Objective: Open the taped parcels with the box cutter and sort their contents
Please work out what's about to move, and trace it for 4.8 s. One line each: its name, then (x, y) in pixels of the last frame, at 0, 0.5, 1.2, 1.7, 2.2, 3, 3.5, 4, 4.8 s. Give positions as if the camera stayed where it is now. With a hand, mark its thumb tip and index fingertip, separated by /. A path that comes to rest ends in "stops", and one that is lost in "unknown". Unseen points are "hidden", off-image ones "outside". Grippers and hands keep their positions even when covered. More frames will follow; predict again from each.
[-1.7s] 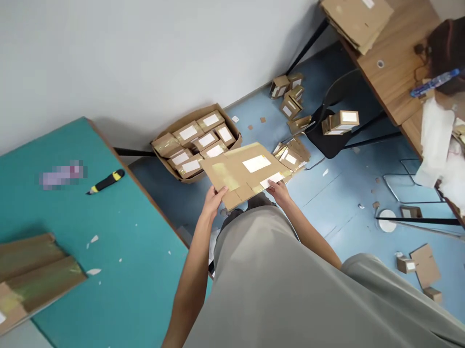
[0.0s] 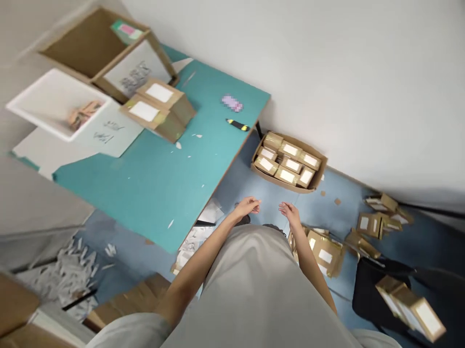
taped cardboard parcel with white labels: (151, 118) (151, 118) (166, 127) (172, 142) (196, 168) (209, 171) (210, 171) (207, 170) (203, 175)
left hand: (266, 201)/(257, 205) (193, 180)/(194, 180) (160, 128)/(152, 130) (165, 144)/(154, 147) (181, 185)/(176, 191) (198, 196)/(201, 193) (200, 195)/(203, 193) (198, 185)/(195, 187) (185, 196)/(188, 195)
right hand: (282, 203)/(283, 204) (216, 161)/(221, 162) (170, 120)/(173, 118) (180, 140)/(179, 140) (189, 143)/(186, 139) (216, 159)/(213, 156) (212, 159)/(213, 157) stops

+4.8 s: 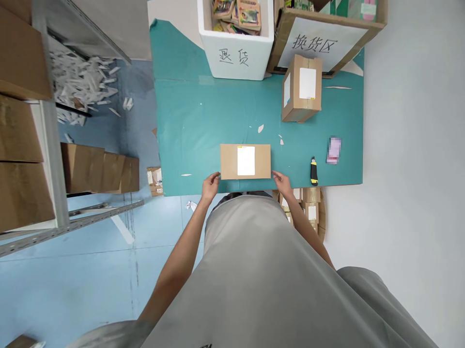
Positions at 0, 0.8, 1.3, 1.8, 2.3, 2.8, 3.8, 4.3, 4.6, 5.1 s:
taped cardboard parcel with white labels: (246, 161) (244, 164) (243, 161) (244, 156) (243, 160) (243, 159) (245, 165) (264, 164) (251, 165) (264, 163)
left hand: (220, 175)/(222, 172) (218, 160)/(218, 161) (222, 177)/(222, 168) (221, 162)/(221, 164) (221, 177)/(220, 174) (214, 159)/(214, 157) (216, 163)/(217, 172) (247, 162)/(243, 164) (235, 162)/(230, 163) (236, 159)/(233, 164)
right hand: (271, 173)/(269, 172) (267, 161)/(267, 161) (262, 173)/(263, 168) (266, 161)/(268, 172) (265, 174)/(264, 173) (270, 159)/(269, 158) (267, 166)/(264, 162) (283, 164)/(281, 160) (273, 163)/(267, 161) (292, 160)/(287, 159)

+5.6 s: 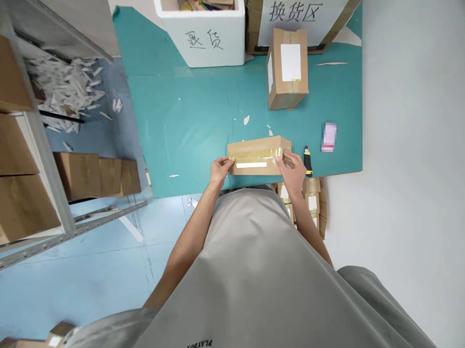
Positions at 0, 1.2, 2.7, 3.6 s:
taped cardboard parcel with white labels: (258, 157) (270, 154) (212, 167) (238, 158)
left hand: (235, 155)/(230, 159) (286, 176)/(289, 162) (194, 173)/(197, 175) (210, 176)/(212, 171)
right hand: (276, 156)/(278, 153) (296, 154)/(291, 160) (194, 188)/(192, 180) (256, 182)/(257, 182)

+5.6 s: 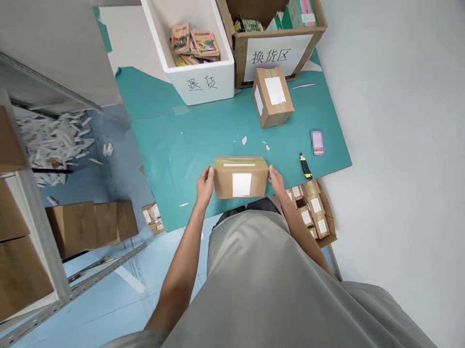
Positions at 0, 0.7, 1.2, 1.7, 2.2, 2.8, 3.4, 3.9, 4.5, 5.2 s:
taped cardboard parcel with white labels: (273, 97) (273, 97) (266, 95) (251, 97) stops
yellow and black box cutter: (305, 166) (305, 166) (305, 166) (305, 166) (299, 163) (310, 144) (296, 152) (246, 178) (229, 183) (226, 183)

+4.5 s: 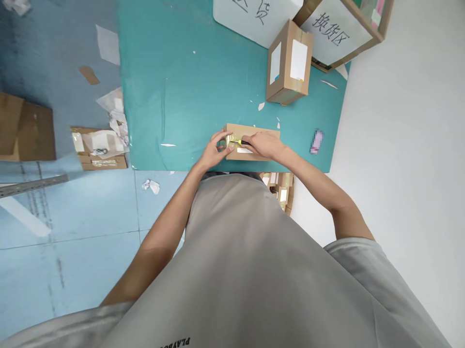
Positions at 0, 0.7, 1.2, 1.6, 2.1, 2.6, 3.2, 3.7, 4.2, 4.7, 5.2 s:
taped cardboard parcel with white labels: (251, 143) (252, 142) (252, 142) (251, 142) (252, 141) (258, 141) (257, 141) (246, 140) (266, 145) stops
yellow and black box cutter: (242, 142) (240, 140) (239, 142) (244, 142) (272, 143) (283, 145) (293, 148) (278, 149) (297, 145) (274, 155) (260, 155)
left hand: (234, 148)/(231, 133) (234, 148)/(232, 133) (235, 147)/(231, 133) (234, 146)/(230, 132) (238, 138)/(230, 131) (239, 134)/(227, 134) (236, 133)/(221, 134) (211, 129)/(199, 133) (249, 137)/(245, 129) (255, 133)/(251, 128) (254, 135)/(252, 129)
right hand: (242, 145)/(244, 142) (239, 144)/(243, 140) (245, 141)/(241, 141) (250, 142)/(249, 143) (271, 145)/(272, 144) (284, 147)/(282, 147) (286, 150)/(283, 150) (265, 144)/(266, 154) (283, 146)/(284, 152) (271, 159)/(271, 147) (259, 160)/(259, 147)

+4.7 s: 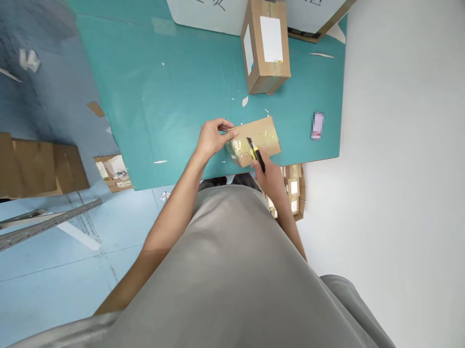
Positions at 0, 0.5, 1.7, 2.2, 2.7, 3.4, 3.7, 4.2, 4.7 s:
taped cardboard parcel with white labels: (254, 141) (253, 143) (253, 143) (254, 139) (251, 138) (252, 137) (254, 139) (255, 139) (238, 145)
yellow and black box cutter: (256, 155) (242, 156) (265, 162) (282, 150) (277, 144) (277, 140) (277, 146) (278, 147) (288, 143)
left hand: (237, 134)/(232, 128) (237, 135)/(233, 130) (235, 133)/(233, 128) (264, 132)/(261, 126) (275, 139)/(272, 133) (279, 139)/(276, 131) (280, 141)/(278, 132) (279, 142)/(277, 134) (254, 145)/(253, 135)
right hand: (256, 159)/(257, 145) (243, 163)/(243, 147) (267, 166)/(266, 152) (281, 154)/(281, 144) (279, 150)/(278, 138) (273, 149)/(280, 135) (275, 157)/(281, 144) (279, 158)/(280, 148) (283, 148)/(279, 147)

